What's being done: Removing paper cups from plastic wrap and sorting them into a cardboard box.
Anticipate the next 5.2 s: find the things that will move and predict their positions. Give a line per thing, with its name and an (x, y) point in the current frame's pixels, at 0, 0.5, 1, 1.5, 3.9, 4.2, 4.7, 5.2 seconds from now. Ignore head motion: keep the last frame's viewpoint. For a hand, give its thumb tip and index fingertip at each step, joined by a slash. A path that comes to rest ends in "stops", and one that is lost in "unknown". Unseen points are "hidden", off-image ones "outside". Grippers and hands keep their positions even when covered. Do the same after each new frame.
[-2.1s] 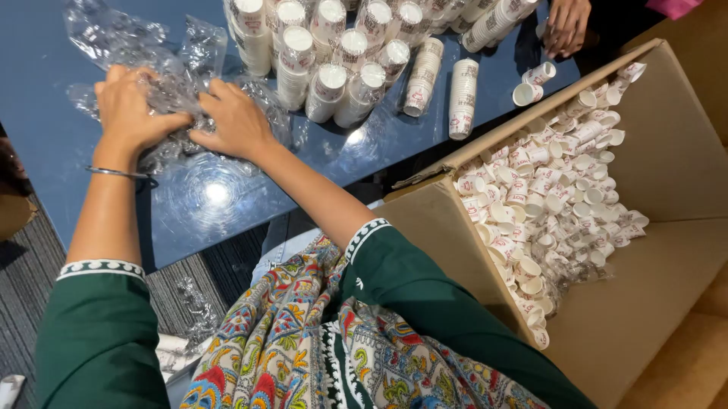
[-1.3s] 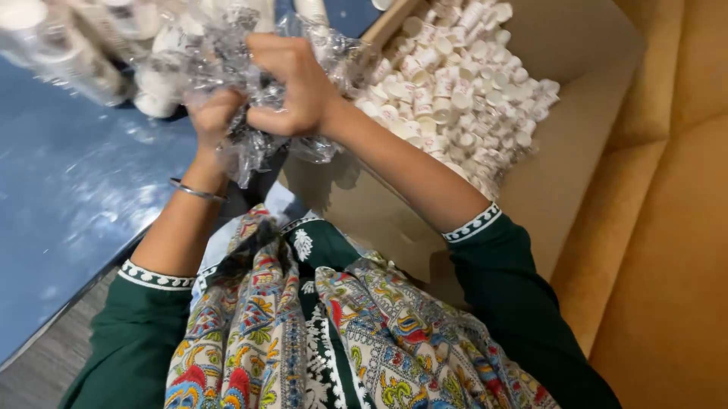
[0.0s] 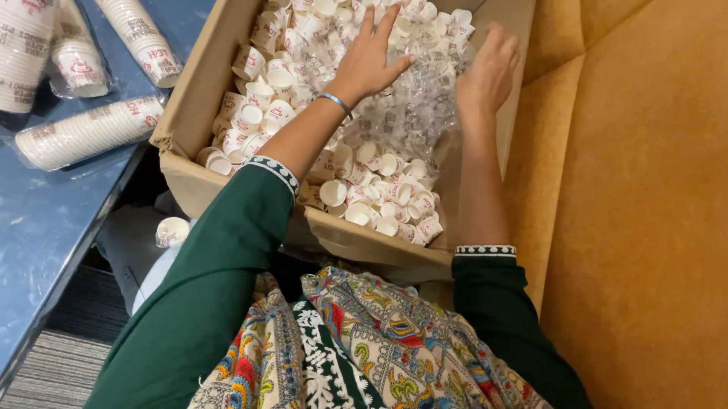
wrapped sleeve of paper cups: (89, 132) (89, 132) (128, 127) (161, 39) hidden hidden hidden hidden
left hand: (414, 68)/(395, 6) (268, 65)/(261, 47) (198, 241)/(177, 204) (201, 237)/(183, 204) outside outside unknown
right hand: (476, 71)/(490, 28) (318, 83)/(315, 59) (180, 147)/(137, 79) (199, 49)/(177, 5) (186, 51)/(188, 41) (191, 43)/(191, 29) (245, 26)/(239, 11) (332, 166)/(325, 149)

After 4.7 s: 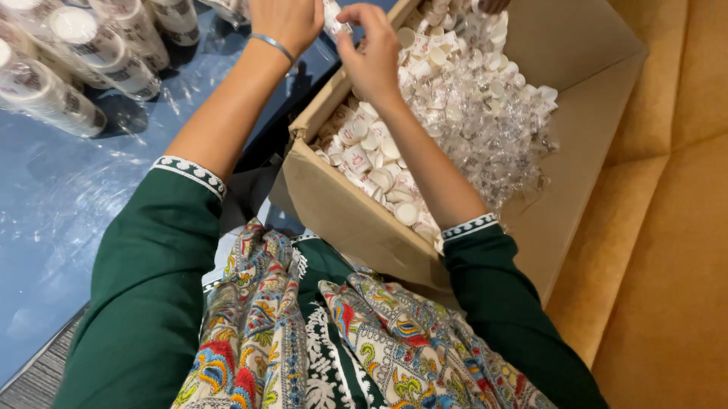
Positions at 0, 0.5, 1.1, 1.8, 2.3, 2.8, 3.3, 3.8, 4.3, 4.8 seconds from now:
nested white paper cups with red print: hidden hidden (428, 133) (408, 80) (408, 85) (412, 87) (410, 91) (420, 113) (405, 120) (418, 113)
short stack of paper cups: hidden hidden hidden hidden (400, 167) (423, 141) (429, 138) (436, 144) (435, 143) (442, 118)
right hand: (345, 32)/(344, 18) (383, 177)/(380, 160) (433, 139)/(436, 140) (395, 175)/(391, 165) (404, 187)/(404, 161) (435, 149)/(415, 119) (427, 140)/(443, 113) (429, 156)/(434, 131) (440, 156)/(443, 133) (443, 133)/(448, 109)

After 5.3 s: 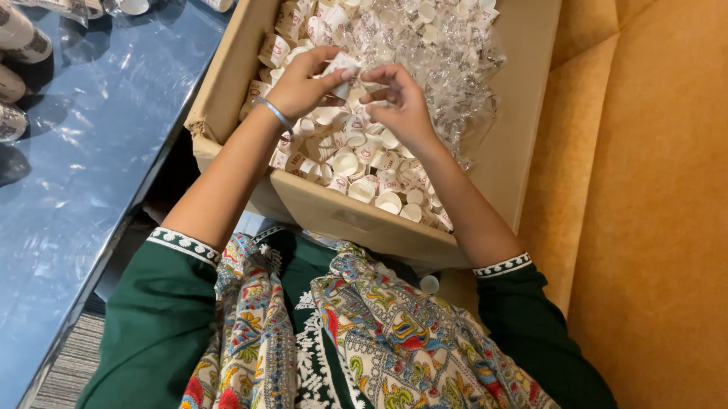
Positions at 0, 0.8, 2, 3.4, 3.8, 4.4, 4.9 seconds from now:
nested white paper cups with red print: (340, 72) (336, 84) (318, 79) (352, 135) (341, 104) (316, 83) (307, 73)
left hand: (352, 80)/(350, 61) (349, 99)/(352, 76) (322, 78)/(320, 69) (359, 151)/(349, 122) (352, 110)/(347, 94) (328, 76)/(318, 71) (321, 67)/(309, 62)
right hand: (367, 105)/(370, 78) (402, 83)/(393, 68) (348, 112)/(347, 100) (401, 74)/(384, 78) (385, 76)/(376, 74) (325, 143)/(321, 126) (354, 112)/(361, 101)

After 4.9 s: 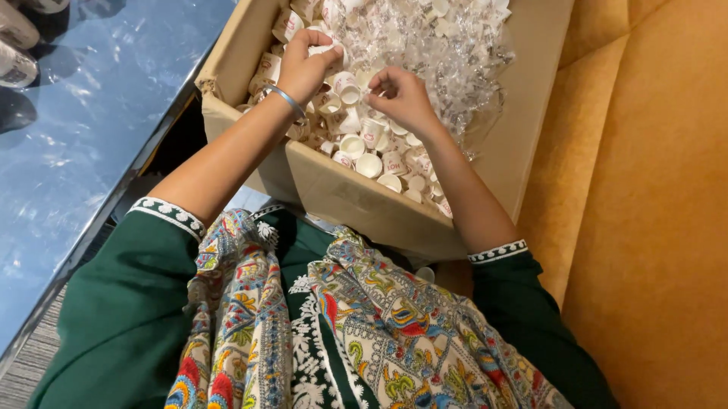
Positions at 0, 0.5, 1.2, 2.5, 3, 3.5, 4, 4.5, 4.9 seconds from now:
nested white paper cups with red print: (324, 56) (331, 61) (336, 65) (335, 62) (341, 68) (350, 94) (342, 81) (348, 85) (341, 67)
white paper cup with red print: hidden hidden hidden (382, 80) (370, 93) (378, 71) (395, 68) (392, 57) (390, 48)
left hand: (339, 51)/(327, 45) (345, 57)/(335, 51) (350, 60)/(338, 53) (345, 52)/(338, 47) (347, 59)/(340, 55) (354, 82)/(366, 82) (343, 71)/(347, 74) (356, 64)/(360, 73) (338, 53)/(348, 54)
right hand: (368, 99)/(376, 89) (354, 115)/(357, 122) (358, 124)/(351, 117) (388, 80)/(399, 47) (383, 97)/(388, 72) (390, 73)/(390, 49) (406, 73)/(401, 54) (382, 63)/(381, 47) (396, 50)/(401, 39)

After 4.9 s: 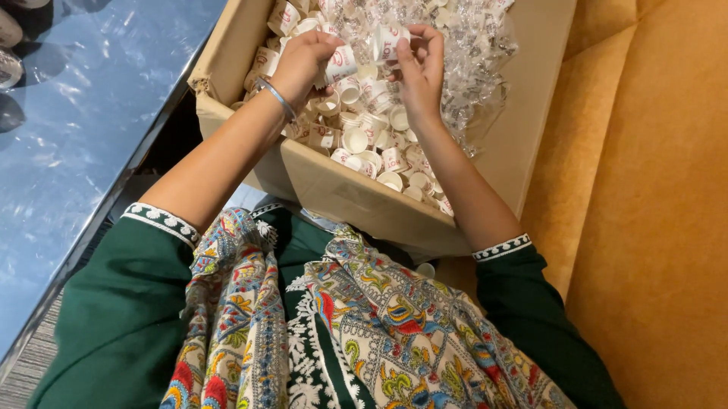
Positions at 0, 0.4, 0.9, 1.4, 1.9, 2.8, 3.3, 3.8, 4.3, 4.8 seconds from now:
nested white paper cups with red print: (339, 62) (342, 57) (358, 46) (363, 50) (370, 47) (364, 55) (367, 61) (365, 51) (363, 60) (374, 60)
white paper cup with red print: (356, 140) (356, 140) (364, 123) (386, 76) hidden hidden hidden hidden hidden hidden
white paper cup with red print: hidden hidden hidden hidden hidden (379, 101) (388, 75) hidden hidden hidden
left hand: (336, 48)/(346, 49) (337, 32)/(340, 46) (356, 19)/(351, 38) (364, 26)/(358, 39) (364, 16)/(369, 30) (357, 19)/(363, 37) (365, 30)/(365, 46) (375, 34)/(369, 38) (369, 41)/(367, 42) (379, 47)/(381, 56)
right hand: (395, 45)/(400, 34) (373, 62)/(365, 62) (364, 115)/(367, 107) (393, 78)/(400, 78) (395, 60)/(387, 55) (391, 93)/(397, 89) (393, 82)/(402, 83) (410, 59)/(408, 41) (395, 70)/(404, 72) (392, 60)/(398, 42)

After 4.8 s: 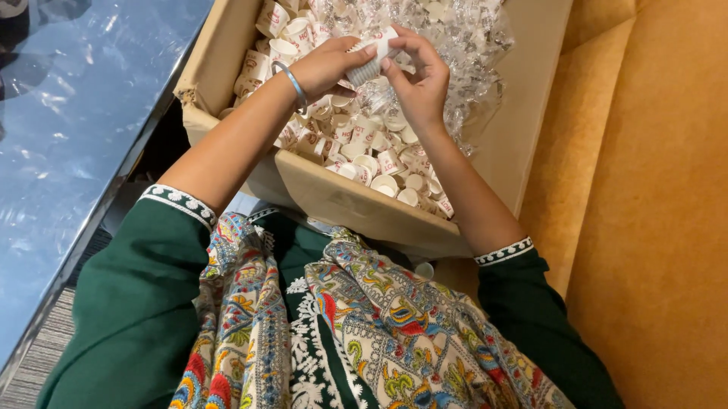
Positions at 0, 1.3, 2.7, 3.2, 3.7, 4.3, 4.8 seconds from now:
nested white paper cups with red print: (369, 61) (368, 50) (368, 54) (347, 25) (353, 30) (354, 69) (363, 65)
white paper cup with red print: hidden hidden hidden hidden (343, 98) (377, 81) hidden
left hand: (373, 49)/(375, 57) (360, 37)/(370, 44) (360, 38)/(368, 46) (335, 14)/(342, 24) (345, 21)/(346, 35) (350, 47)/(342, 66) (363, 60)/(364, 49)
right hand: (386, 61)/(391, 43) (367, 74)/(390, 28) (351, 88)/(399, 20) (329, 136)/(323, 117) (351, 113)/(357, 111) (371, 82)/(383, 76) (396, 53)/(393, 24)

